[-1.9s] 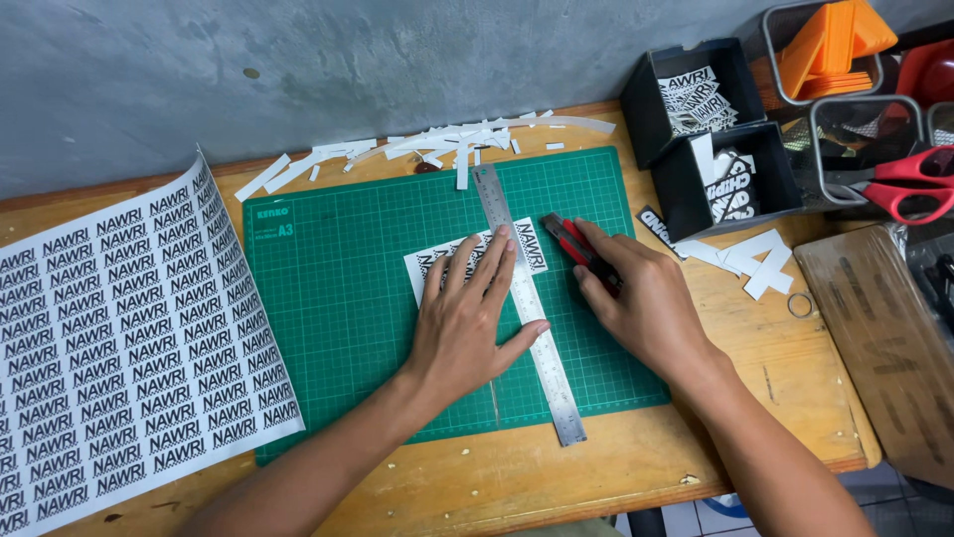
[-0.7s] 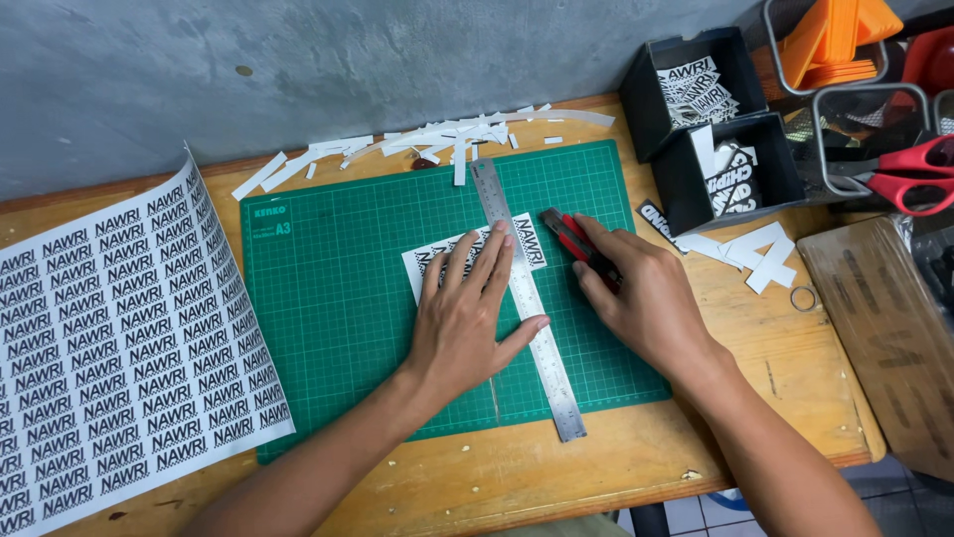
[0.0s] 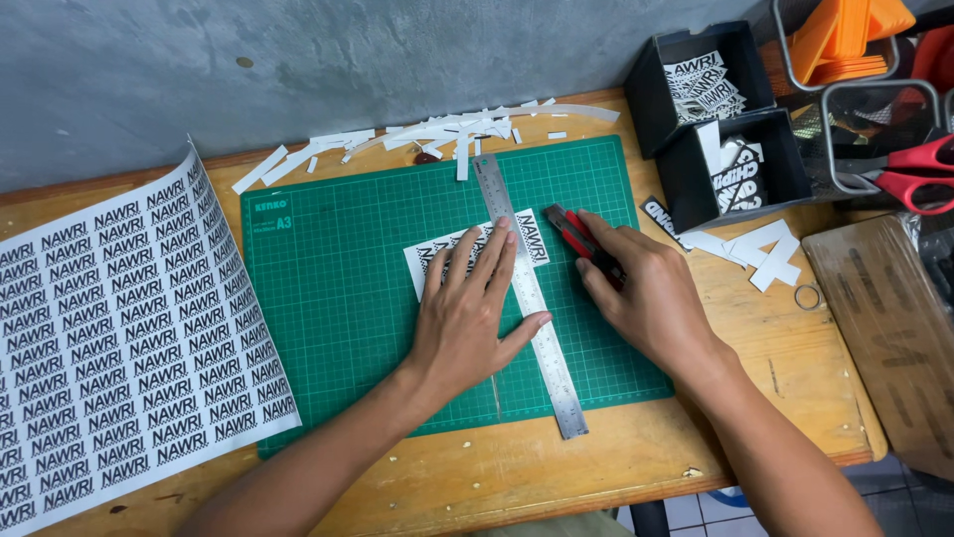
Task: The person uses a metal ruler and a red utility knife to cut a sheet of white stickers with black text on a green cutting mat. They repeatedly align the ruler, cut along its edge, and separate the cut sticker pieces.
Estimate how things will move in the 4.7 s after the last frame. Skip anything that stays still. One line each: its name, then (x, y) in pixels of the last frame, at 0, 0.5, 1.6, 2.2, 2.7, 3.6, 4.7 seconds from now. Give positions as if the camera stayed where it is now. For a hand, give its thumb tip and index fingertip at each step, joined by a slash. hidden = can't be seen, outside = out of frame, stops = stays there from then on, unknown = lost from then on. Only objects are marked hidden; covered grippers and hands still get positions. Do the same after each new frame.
red utility knife: (586, 246) (567, 246) (539, 253) (554, 305) (586, 271) (583, 278) (743, 173)
single NAWRI sticker: (532, 237) (532, 237) (532, 237) (532, 237) (532, 237) (533, 229) (703, 91)
left hand: (550, 313)/(514, 239) (542, 309)/(515, 242) (535, 312)/(513, 243) (535, 312)/(514, 246) (535, 308)/(529, 245) (533, 303)/(541, 238) (628, 197)/(710, 112)
right hand: (584, 262)/(582, 215) (567, 264)/(563, 212) (554, 274)/(540, 217) (580, 345)/(554, 285) (581, 289)/(573, 241) (579, 294)/(570, 246) (731, 193)/(755, 130)

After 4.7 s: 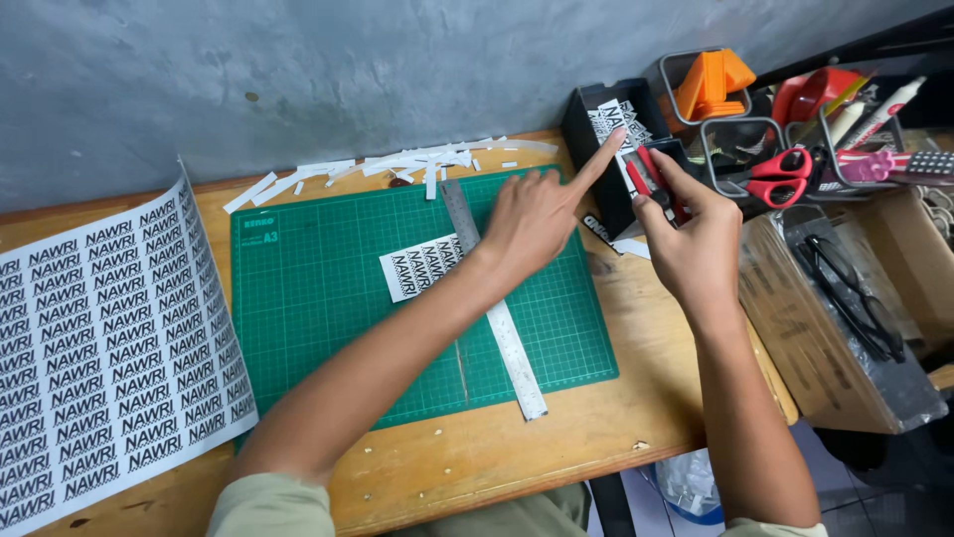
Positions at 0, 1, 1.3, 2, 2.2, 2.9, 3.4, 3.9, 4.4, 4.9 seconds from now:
metal ruler: (492, 301) (493, 300) (493, 300) (486, 293) (483, 295) (478, 308) (482, 324) (480, 310) stops
red utility knife: (648, 183) (541, 233) (509, 250) (520, 259) (519, 260) (514, 261) stops
left hand: (567, 209)/(618, 137) (494, 292)/(502, 234) (476, 301)/(467, 245) (480, 311)/(480, 258) (480, 309)/(470, 268) (492, 328)/(475, 271) (495, 342)/(474, 271) (494, 332)/(455, 249) stops
right hand: (642, 200)/(652, 151) (539, 254)/(527, 206) (516, 269)/(497, 222) (523, 277)/(515, 239) (522, 274)/(513, 238) (516, 275)/(509, 239) stops

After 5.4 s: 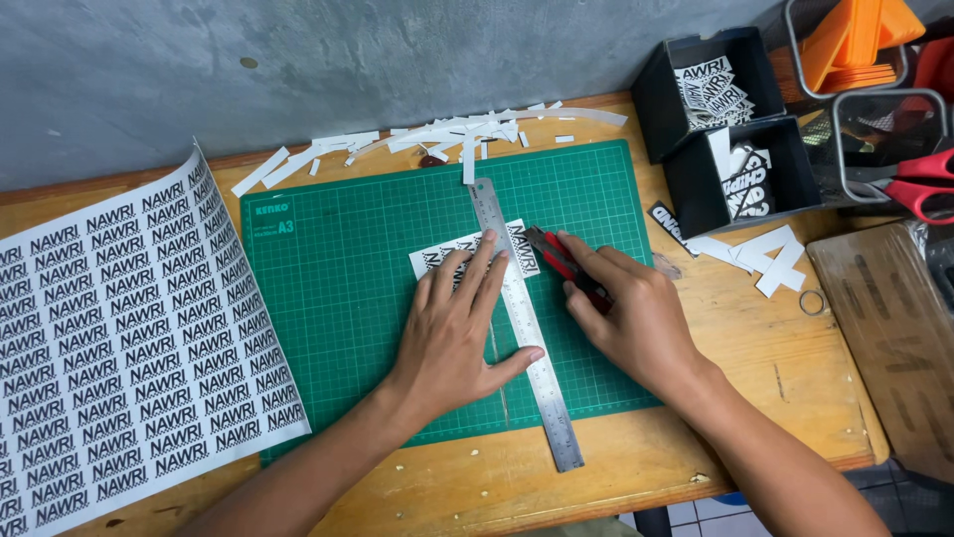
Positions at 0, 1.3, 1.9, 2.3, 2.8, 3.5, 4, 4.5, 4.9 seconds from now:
red utility knife: (569, 268) (567, 266) (530, 260) (523, 259) (521, 257) (594, 284) (582, 277) (631, 264) (609, 239)
single NAWRI sticker: (523, 249) (523, 249) (523, 249) (523, 249) (523, 249) (523, 249) (523, 246) (562, 213) (557, 205)
left hand: (545, 352)/(505, 254) (543, 350)/(506, 257) (542, 352)/(505, 258) (540, 358)/(504, 260) (536, 357)/(503, 258) (539, 354)/(505, 258) (538, 349)/(527, 254) (560, 342)/(538, 250) (584, 300)/(564, 214)
right hand: (571, 285)/(564, 239) (571, 284)/(564, 237) (543, 284)/(530, 231) (546, 281)/(527, 227) (545, 281)/(518, 226) (594, 313)/(591, 255) (581, 296)/(568, 246) (628, 285)/(618, 235) (606, 257)/(599, 210)

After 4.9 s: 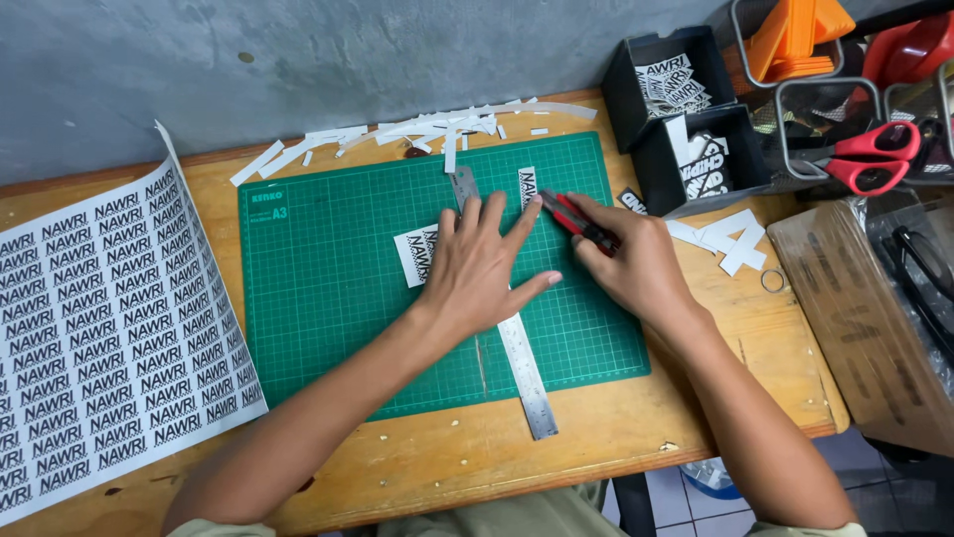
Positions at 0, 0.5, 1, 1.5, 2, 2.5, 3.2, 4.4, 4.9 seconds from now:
red utility knife: (578, 222) (573, 225) (634, 192) (718, 139) (692, 166) (540, 246) (521, 232) (514, 246) (515, 246)
single NAWRI sticker: (531, 192) (521, 196) (591, 133) (680, 73) hidden hidden hidden hidden hidden
left hand: (556, 279)/(536, 199) (545, 265)/(512, 201) (563, 238)/(590, 135) (636, 187)/(681, 78) (605, 220)/(645, 125) (513, 320)/(505, 246) (496, 321)/(482, 249) (503, 317)/(462, 232) (499, 316)/(468, 228)
right hand: (576, 239)/(569, 196) (573, 240)/(564, 199) (621, 213)/(627, 153) (704, 156)/(720, 96) (682, 188)/(693, 128) (541, 264)/(532, 218) (513, 250)/(510, 204) (511, 260)/(503, 218) (511, 260)/(502, 217)

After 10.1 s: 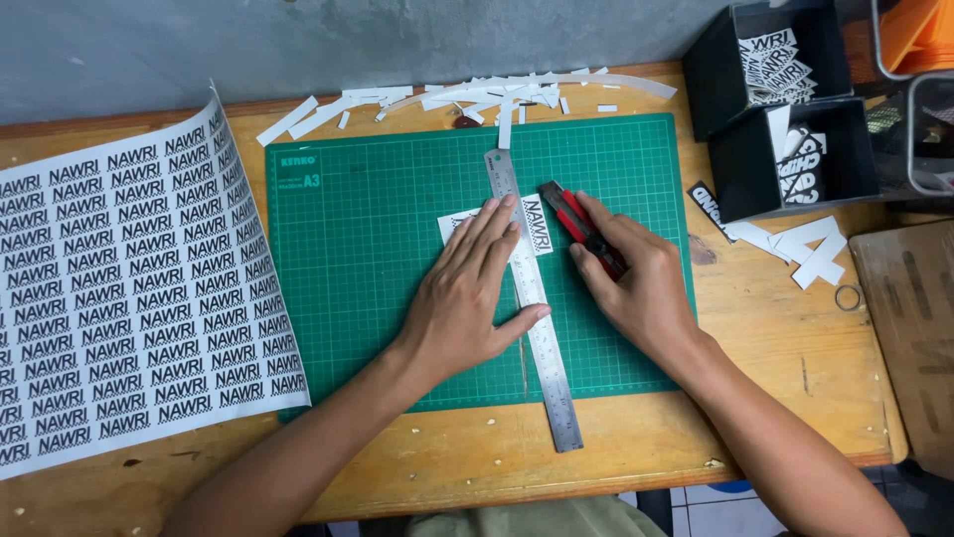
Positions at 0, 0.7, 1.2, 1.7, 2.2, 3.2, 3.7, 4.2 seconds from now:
red utility knife: (581, 230) (566, 243) (550, 237) (538, 235) (559, 292) (604, 250) (641, 241) (786, 167)
single NAWRI sticker: (538, 224) (538, 224) (538, 224) (538, 224) (538, 224) (540, 216) (577, 183) (758, 85)
left hand: (552, 307)/(521, 230) (550, 311)/(520, 234) (545, 316)/(518, 237) (543, 315)/(517, 242) (543, 314)/(514, 243) (542, 309)/(541, 224) (542, 284)/(582, 202) (663, 197)/(767, 88)
right hand: (576, 250)/(578, 197) (562, 262)/(559, 210) (555, 258)/(547, 204) (555, 258)/(539, 203) (578, 326)/(558, 269) (601, 272)/(585, 232) (625, 261)/(623, 200) (759, 201)/(799, 126)

